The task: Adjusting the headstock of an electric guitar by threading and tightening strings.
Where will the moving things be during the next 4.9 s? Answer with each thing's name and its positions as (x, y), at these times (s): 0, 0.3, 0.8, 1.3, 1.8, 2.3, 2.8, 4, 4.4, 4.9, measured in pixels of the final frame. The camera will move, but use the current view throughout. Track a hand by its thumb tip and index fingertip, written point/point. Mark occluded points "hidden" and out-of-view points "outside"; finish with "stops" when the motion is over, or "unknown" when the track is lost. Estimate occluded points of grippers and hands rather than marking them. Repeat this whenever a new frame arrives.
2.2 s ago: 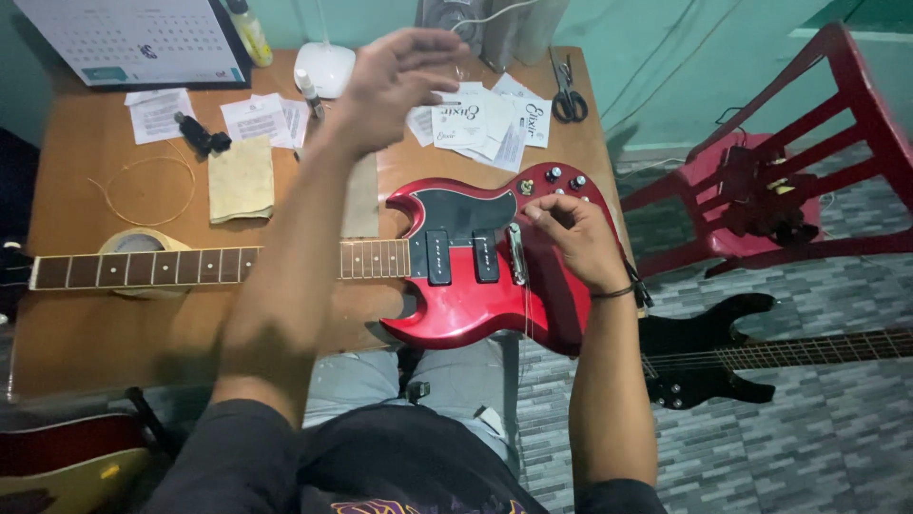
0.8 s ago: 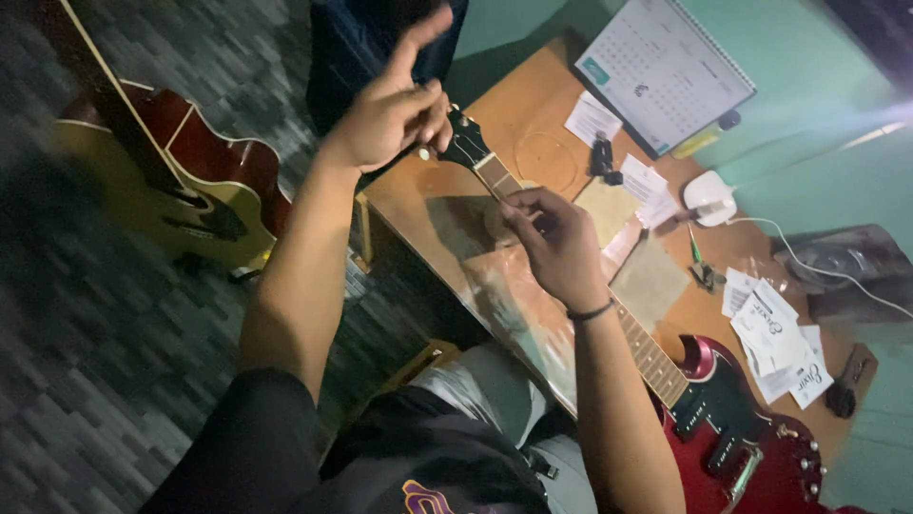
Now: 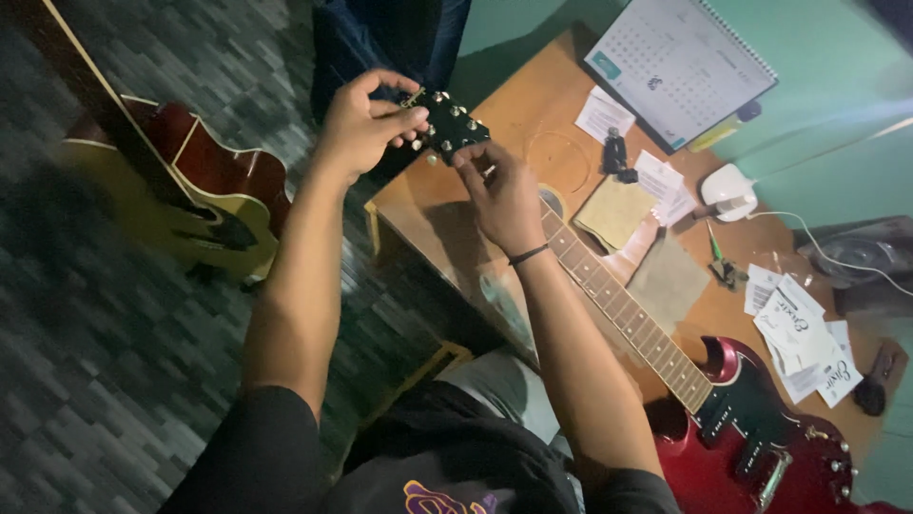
thin metal guitar string: (445, 140) (441, 109) (443, 99) (453, 99) stops
left hand: (425, 113)/(416, 95) (430, 95)/(425, 73) (437, 94)/(431, 62) (447, 90)/(447, 74) (430, 101)/(437, 91) (433, 103)/(451, 96) stops
right hand: (461, 159)/(457, 166) (446, 110)/(446, 124) (440, 99)/(444, 104) (461, 104)/(459, 110) (463, 105)/(469, 112) (465, 104)/(469, 117) (469, 104)/(472, 115) stops

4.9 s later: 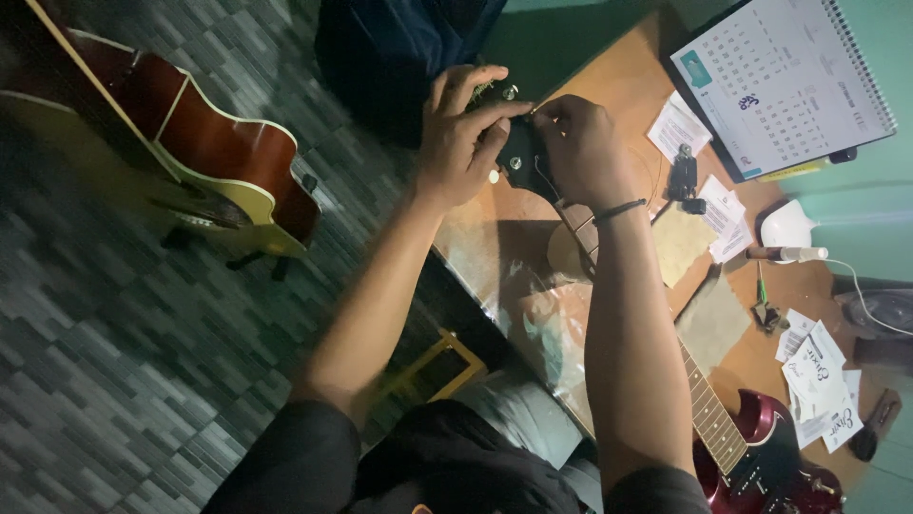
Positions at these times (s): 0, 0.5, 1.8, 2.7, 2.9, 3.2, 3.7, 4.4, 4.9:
thin metal guitar string: (532, 111) (533, 112) (536, 122) (554, 172) (555, 171) (555, 166) (531, 113) (536, 119) (539, 122)
left hand: (498, 118)/(529, 107) (508, 120)/(530, 106) (528, 103)/(516, 105) (520, 84)/(511, 96) (519, 82)/(511, 91) (515, 81)/(509, 92) (503, 84)/(519, 94) (530, 145)/(536, 126) (531, 173)/(529, 135)
right hand: (545, 118)/(539, 123) (540, 115)/(538, 124) (534, 127)/(545, 119) (588, 217)/(597, 207) (592, 215)/(594, 201) (589, 201)/(595, 192) (524, 110)/(523, 111) (532, 107)/(524, 111) (536, 100)/(532, 107)

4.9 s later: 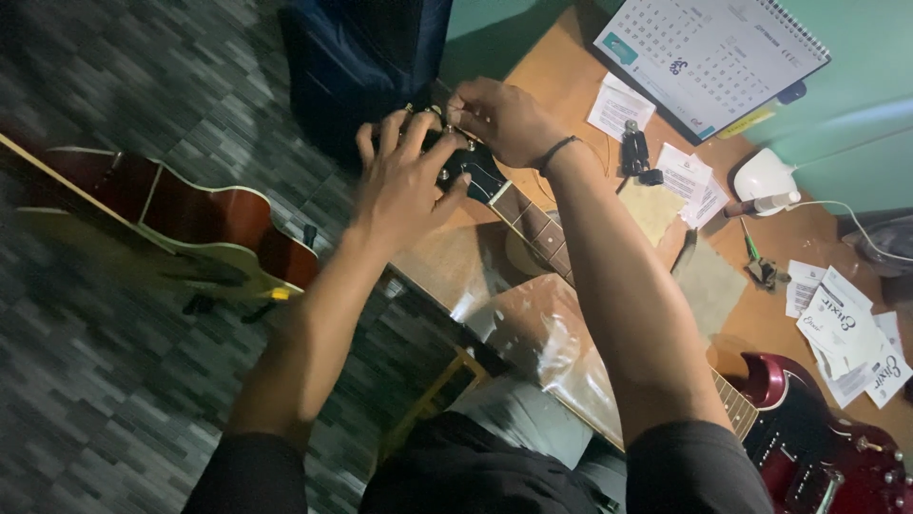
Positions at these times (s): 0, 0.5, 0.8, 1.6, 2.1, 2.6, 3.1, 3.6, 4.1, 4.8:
left hand: (464, 178)/(456, 145) (494, 215)/(496, 177) (511, 228)/(512, 185) (469, 165)/(451, 127) (488, 181)/(463, 138) (484, 177)/(446, 130) (464, 152)/(447, 129) (473, 164)/(447, 135) stops
right hand: (457, 113)/(454, 120) (451, 109)/(452, 123) (452, 109)/(459, 121) (464, 113)/(465, 123) (468, 114)/(469, 125) (468, 113)/(467, 124) (472, 117)/(467, 125) (460, 118)/(471, 136) (471, 125)/(460, 126) (469, 130)/(457, 125)

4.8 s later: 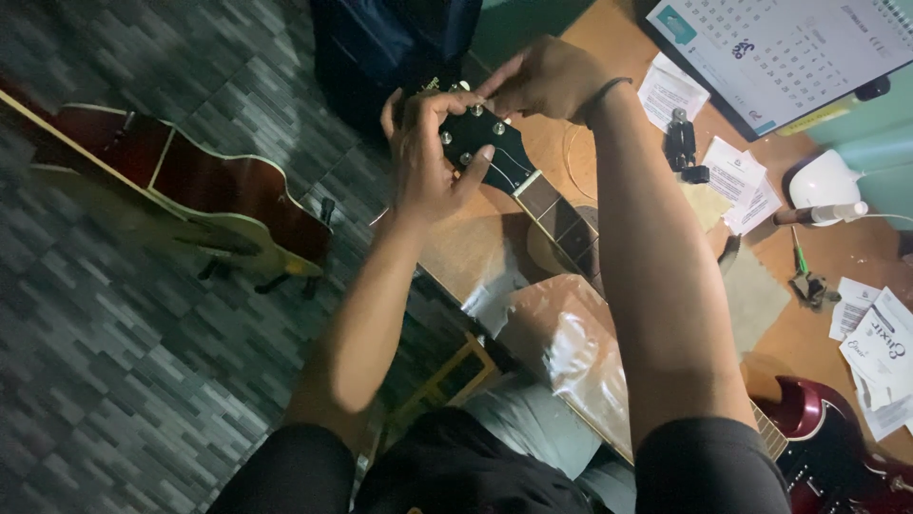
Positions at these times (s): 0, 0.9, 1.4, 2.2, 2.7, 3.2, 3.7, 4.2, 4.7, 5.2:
left hand: (488, 149)/(461, 111) (490, 147)/(470, 110) (490, 152)/(473, 109) (490, 150)/(470, 107) (489, 150)/(468, 108) (485, 155)/(478, 109) (483, 147)/(469, 107) (484, 150)/(476, 115) (492, 158)/(493, 122) (491, 152)/(487, 120)
right hand: (490, 110)/(478, 105) (487, 109)/(477, 107) (483, 109)/(486, 109) (485, 108)/(488, 108) (486, 108)/(487, 107) (491, 102)/(493, 99) (485, 96)/(488, 94) (475, 101)/(486, 91) (484, 80)/(501, 83) (483, 82)/(512, 76)

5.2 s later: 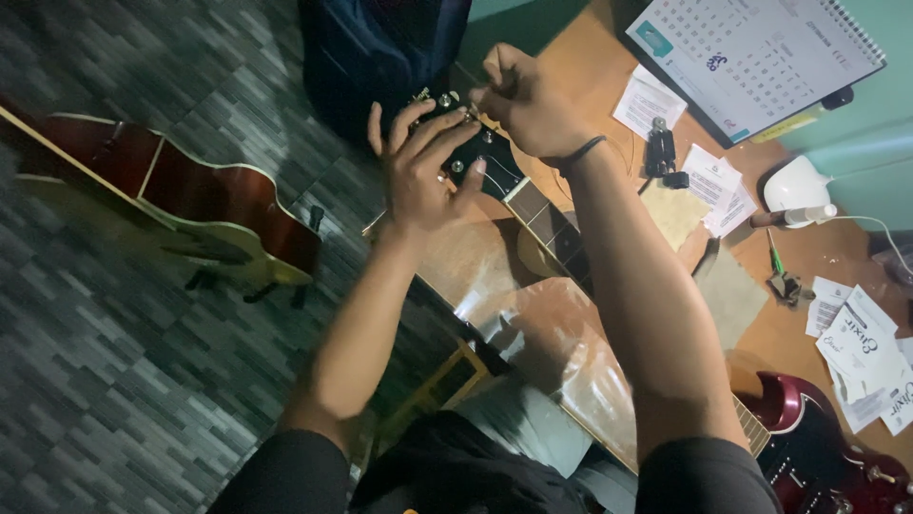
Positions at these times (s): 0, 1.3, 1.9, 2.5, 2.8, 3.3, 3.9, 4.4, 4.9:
thin metal guitar string: (475, 109) (465, 118) (470, 117) (462, 122) (474, 119) stops
left hand: (483, 161)/(479, 130) (459, 108)/(453, 107) (465, 121)/(456, 119) (459, 124)/(444, 123) (456, 129)/(430, 123) (461, 126)/(435, 120) (461, 121)/(444, 104) (460, 121)/(463, 104) (458, 124)/(460, 106)
right hand: (474, 94)/(502, 89) (475, 126)/(467, 125) (474, 122)/(473, 126) (468, 124)/(472, 124) (492, 104)/(481, 106) (460, 109)/(474, 123) (479, 119)/(467, 115) (472, 112)/(473, 113) (470, 113)/(465, 117)

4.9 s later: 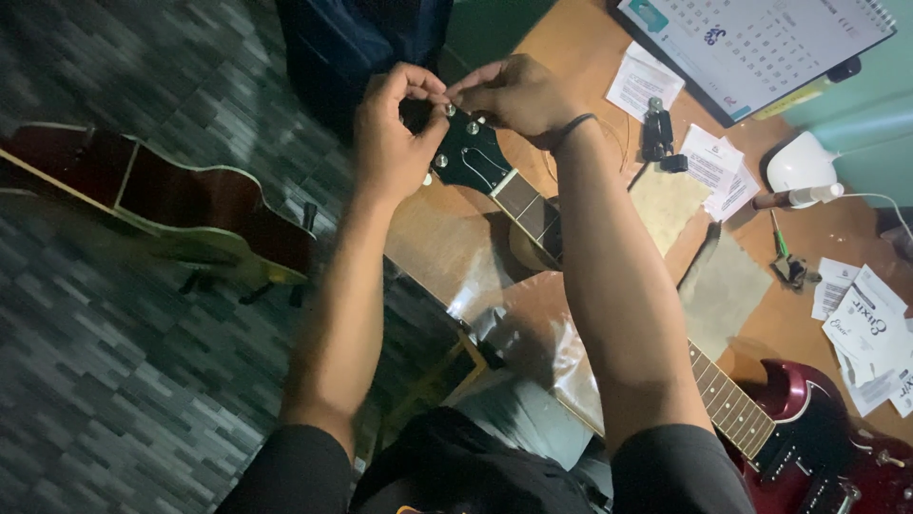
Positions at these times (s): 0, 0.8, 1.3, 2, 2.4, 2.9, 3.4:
thin metal guitar string: (452, 103) (498, 155) (477, 134) (484, 142) (486, 142) (482, 148) (500, 167)
right hand: (452, 99)/(447, 103) (540, 188)/(550, 202) (512, 146)/(523, 161) (510, 158)/(517, 166) (520, 158)/(525, 175) (517, 172)/(508, 168) (548, 220)/(559, 188)

